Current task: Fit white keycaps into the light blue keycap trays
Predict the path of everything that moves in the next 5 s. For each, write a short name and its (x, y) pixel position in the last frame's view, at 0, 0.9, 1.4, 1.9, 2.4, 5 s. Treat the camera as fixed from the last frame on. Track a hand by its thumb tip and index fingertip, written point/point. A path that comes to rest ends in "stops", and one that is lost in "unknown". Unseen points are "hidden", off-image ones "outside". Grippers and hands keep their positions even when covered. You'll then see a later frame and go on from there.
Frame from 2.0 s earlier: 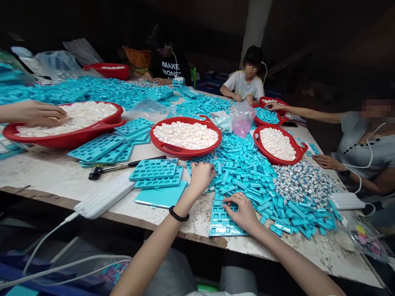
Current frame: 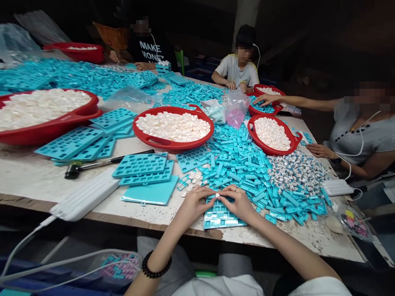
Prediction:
left hand: (215, 198)/(219, 194) (221, 197)/(221, 200) (217, 197)/(214, 201) (219, 198)/(214, 198) (218, 196)/(214, 196) (223, 211)/(224, 195)

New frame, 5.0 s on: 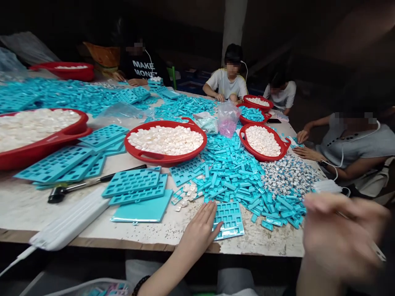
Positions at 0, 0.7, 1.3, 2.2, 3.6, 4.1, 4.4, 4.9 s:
white keycap: hidden hidden hidden hidden (208, 202) (214, 206) (219, 206) (219, 206)
small key switch: hidden (276, 178) (247, 181) (218, 206) hidden hidden hidden hidden
left hand: (220, 222)/(220, 205) (208, 218)/(214, 210) (208, 218)/(215, 210) (201, 196)/(203, 194) (207, 204)/(210, 198) (216, 208)/(215, 203) (223, 207)/(222, 204) (223, 208)/(222, 204)

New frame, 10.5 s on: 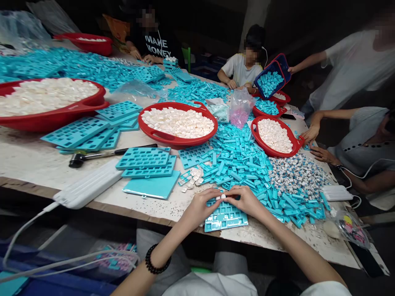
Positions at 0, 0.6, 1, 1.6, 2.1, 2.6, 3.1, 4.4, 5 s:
left hand: (222, 198)/(225, 196) (222, 199)/(225, 199) (221, 198)/(225, 197) (224, 196)/(226, 197) (222, 206)/(226, 195) (220, 207)/(226, 196) (219, 200)/(226, 196) (219, 201)/(222, 192) (221, 205)/(229, 196)

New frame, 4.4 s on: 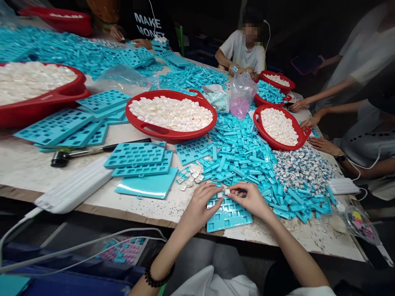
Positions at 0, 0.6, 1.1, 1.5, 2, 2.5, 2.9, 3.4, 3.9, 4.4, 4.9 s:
left hand: (221, 198)/(224, 190) (223, 203)/(232, 193) (237, 224)/(230, 192) (241, 226)/(233, 192) (241, 224)/(233, 193) (242, 226)/(231, 194) (232, 211)/(230, 193) (226, 196)/(232, 194) (227, 197)/(231, 193) (223, 196)/(227, 195) (224, 196)/(228, 196)

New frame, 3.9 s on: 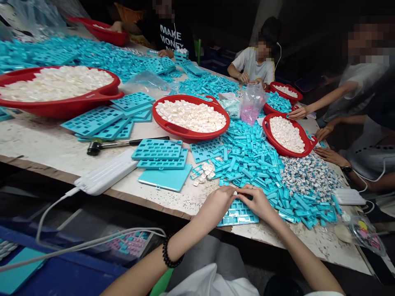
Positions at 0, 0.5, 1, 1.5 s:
left hand: (236, 195)/(239, 192) (233, 194)/(236, 194) (233, 194)/(236, 195) (230, 194)/(233, 197)

